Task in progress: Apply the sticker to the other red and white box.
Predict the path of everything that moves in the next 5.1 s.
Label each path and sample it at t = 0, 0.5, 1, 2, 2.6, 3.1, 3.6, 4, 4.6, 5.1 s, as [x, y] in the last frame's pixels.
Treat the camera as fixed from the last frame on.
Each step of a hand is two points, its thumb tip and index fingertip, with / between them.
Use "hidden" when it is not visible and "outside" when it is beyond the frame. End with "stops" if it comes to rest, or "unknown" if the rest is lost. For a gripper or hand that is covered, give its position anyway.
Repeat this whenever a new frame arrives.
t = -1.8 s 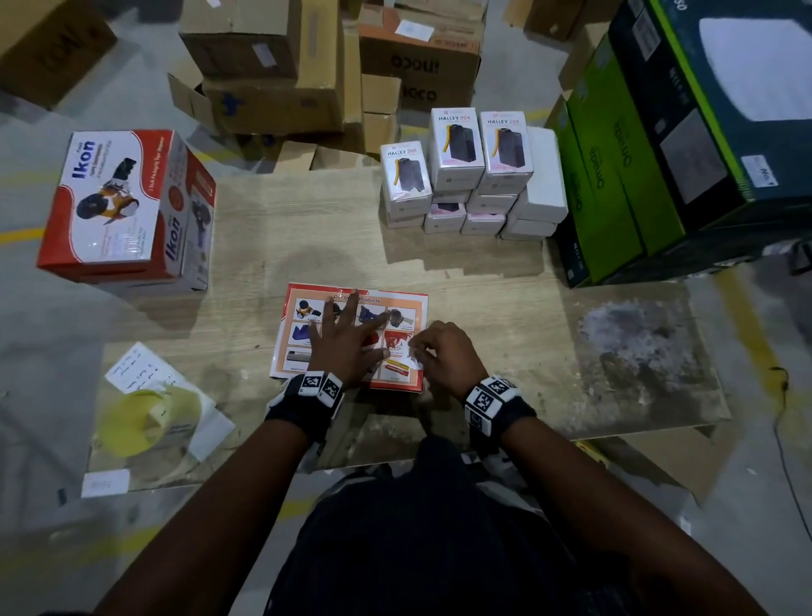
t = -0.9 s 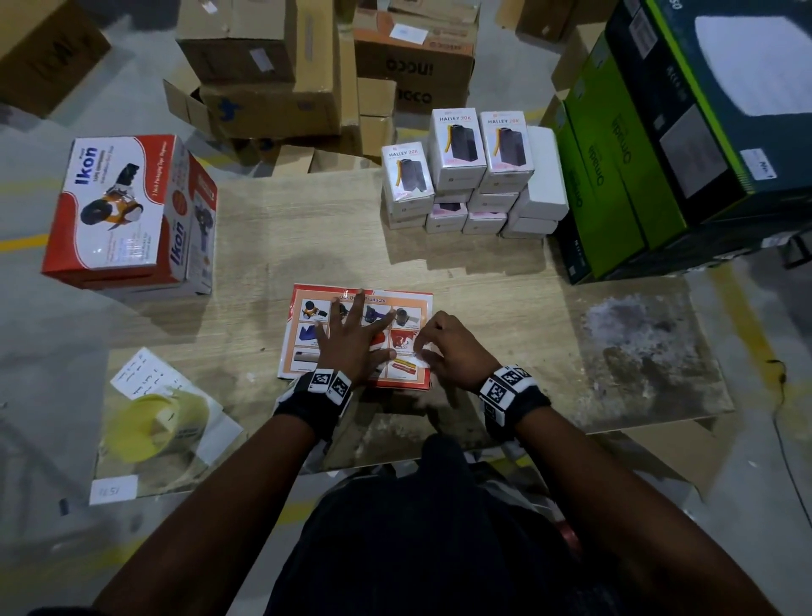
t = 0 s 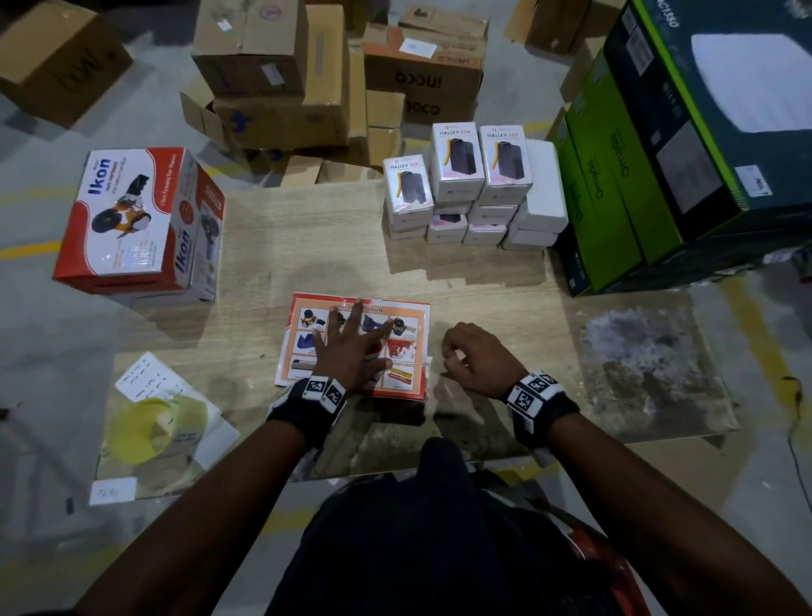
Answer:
white seal sticker: [428, 365] [426, 361] [440, 366] [442, 337] [425, 288] [427, 290] [435, 282] [445, 308] [444, 315] [444, 328]
left hand: [391, 361]/[388, 318] [391, 362]/[389, 318] [390, 360]/[388, 318] [433, 351]/[437, 334] [414, 302]/[411, 301] [418, 285]/[418, 285] [415, 277]/[411, 271] [434, 291]/[426, 260] [438, 297]/[426, 295] [441, 299]/[433, 298]
right hand: [446, 358]/[449, 359] [438, 366]/[423, 357] [452, 364]/[445, 358] [449, 340]/[447, 335] [438, 303]/[439, 301] [436, 293]/[433, 292] [451, 284]/[453, 280] [451, 269]/[447, 273] [449, 277]/[452, 288] [440, 298]/[440, 293]

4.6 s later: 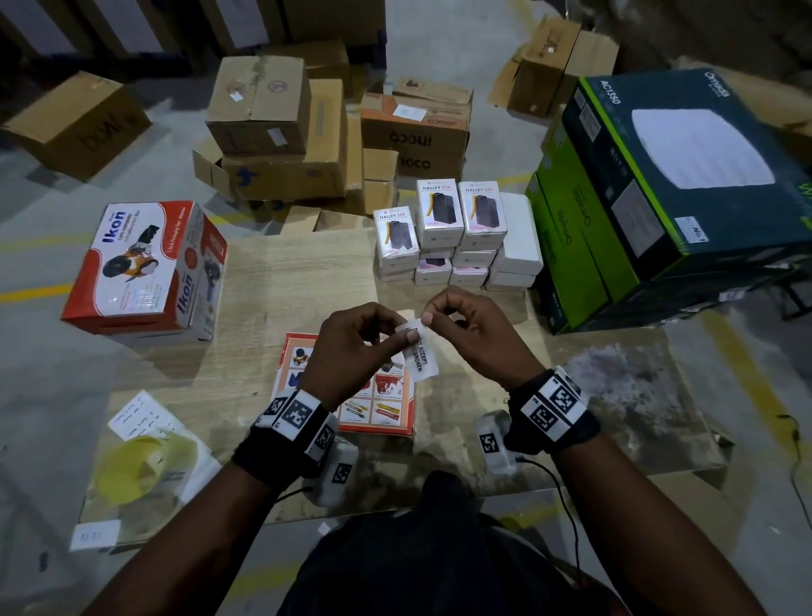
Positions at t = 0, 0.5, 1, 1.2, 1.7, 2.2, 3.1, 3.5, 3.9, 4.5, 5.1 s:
red and white Ikon box: [345, 385] [345, 385] [345, 385] [345, 385] [345, 385] [345, 385] [345, 385] [345, 385] [345, 385] [345, 385] [374, 338]
white seal sticker: [420, 349] [419, 360] [403, 357] [404, 336] [419, 334] [413, 378] [412, 390] [408, 390] [401, 388] [403, 387] [402, 309]
left hand: [415, 333]/[405, 331] [417, 334]/[411, 334] [401, 332]/[395, 335] [389, 321]/[385, 318] [399, 336]/[396, 334] [398, 378]/[396, 383] [395, 385]/[388, 396] [397, 390]/[383, 400] [398, 377]/[372, 391] [394, 420]/[386, 390] [316, 359]/[316, 337]
right hand: [426, 315]/[428, 325] [417, 334]/[418, 329] [435, 318]/[440, 323] [434, 312]/[435, 319] [429, 336]/[430, 331] [428, 384]/[430, 378] [427, 397]/[431, 392] [411, 398]/[419, 392] [412, 380]/[409, 389] [440, 401]/[432, 391] [412, 363]/[425, 321]

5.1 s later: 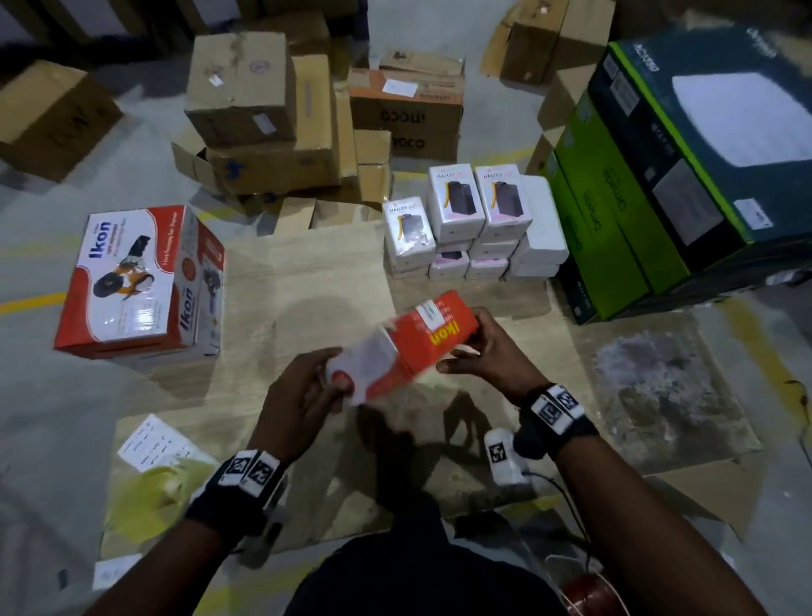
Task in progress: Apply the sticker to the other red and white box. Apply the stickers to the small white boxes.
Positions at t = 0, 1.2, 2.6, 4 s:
red and white Ikon box: [401, 348] [102, 271] [88, 267] [88, 267]
small white speaker box: [409, 231] [409, 231] [407, 231] [389, 336]
left hand: [343, 379]/[338, 351] [25, 276]/[52, 302] [236, 284]/[234, 277] [391, 361]/[370, 317]
right hand: [442, 371]/[452, 324] [256, 343]/[256, 330] [384, 262]/[437, 254] [424, 334]/[422, 328]

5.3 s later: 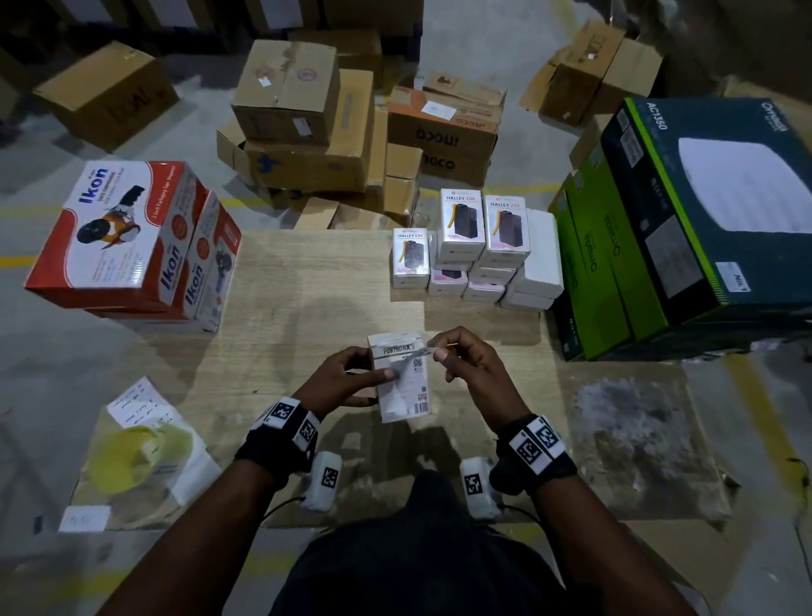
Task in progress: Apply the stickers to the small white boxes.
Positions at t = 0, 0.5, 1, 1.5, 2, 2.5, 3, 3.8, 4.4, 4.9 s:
small white speaker box: [400, 377] [368, 345] [374, 361] [374, 361] [374, 361] [374, 361] [374, 361] [373, 362] [370, 362] [380, 364]
white seal sticker: [406, 351] [444, 362] [439, 363] [398, 364] [389, 360] [390, 362] [386, 361] [382, 360] [379, 360] [386, 358]
left hand: [391, 373]/[383, 358] [390, 378]/[349, 358] [373, 384]/[339, 348] [378, 358]/[379, 358] [376, 352]/[370, 348] [373, 349]/[372, 359] [370, 349]/[368, 360] [376, 354]/[375, 338] [372, 355]/[364, 346] [374, 346]/[365, 349]
right hand: [440, 351]/[437, 354] [446, 362]/[456, 350] [444, 362]/[449, 335] [413, 356]/[415, 351] [411, 360]/[417, 350] [410, 361]/[421, 354] [403, 364]/[415, 355] [398, 363]/[401, 367] [387, 365]/[381, 389] [364, 390]/[388, 371]

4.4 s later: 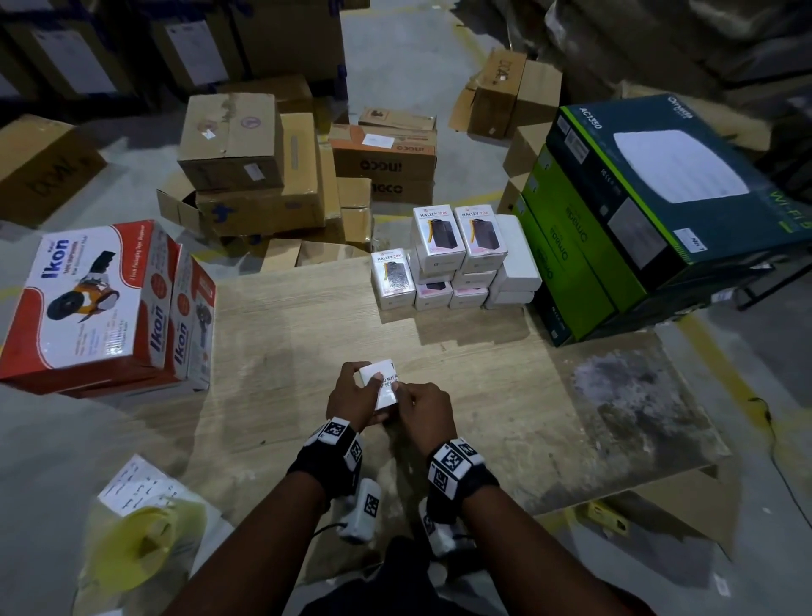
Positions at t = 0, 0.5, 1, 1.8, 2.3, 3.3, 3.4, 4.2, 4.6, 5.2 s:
small white speaker box: [379, 385] [390, 385] [328, 347] [230, 302] [225, 310] stops
small white speaker box: [439, 238] [439, 238] [439, 238] [439, 238] [437, 231] [372, 338] [370, 341] [415, 347] [436, 353] [447, 388]
white seal sticker: hidden hidden hidden hidden hidden [384, 329] [383, 341] [440, 351] [460, 357] [460, 353]
left hand: [380, 377]/[370, 370] [382, 367]/[372, 373] [344, 370]/[303, 344] [251, 320]/[219, 314] [286, 301]/[264, 304] [372, 350]/[350, 308] [375, 366]/[349, 316] [433, 375]/[393, 324] [452, 380]/[419, 332] [446, 377]/[418, 344]
right hand: [398, 384]/[396, 409] [381, 413]/[400, 389] [365, 353]/[379, 338] [419, 249]/[429, 242] [410, 253]/[449, 232] [414, 327]/[408, 318] [412, 327]/[404, 320] [453, 340]/[450, 332] [469, 345]/[466, 344] [474, 341]/[479, 345]

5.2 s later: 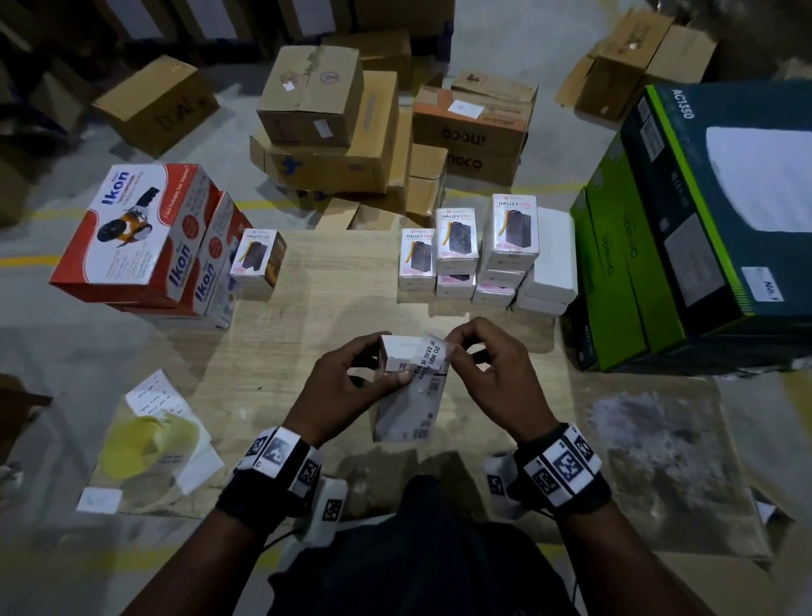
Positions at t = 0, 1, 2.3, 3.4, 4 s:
small white speaker box: [410, 387] [396, 352] [384, 374] stops
white seal sticker: [431, 354] [448, 360] [436, 363] [400, 372] [402, 369]
left hand: [406, 375]/[394, 334] [394, 370]/[374, 337] [422, 363]/[414, 356] [379, 368]/[378, 371] [382, 361]/[379, 369]
right hand: [450, 346]/[454, 351] [461, 358]/[462, 353] [436, 377]/[434, 340] [416, 364]/[413, 364] [418, 367]/[416, 363]

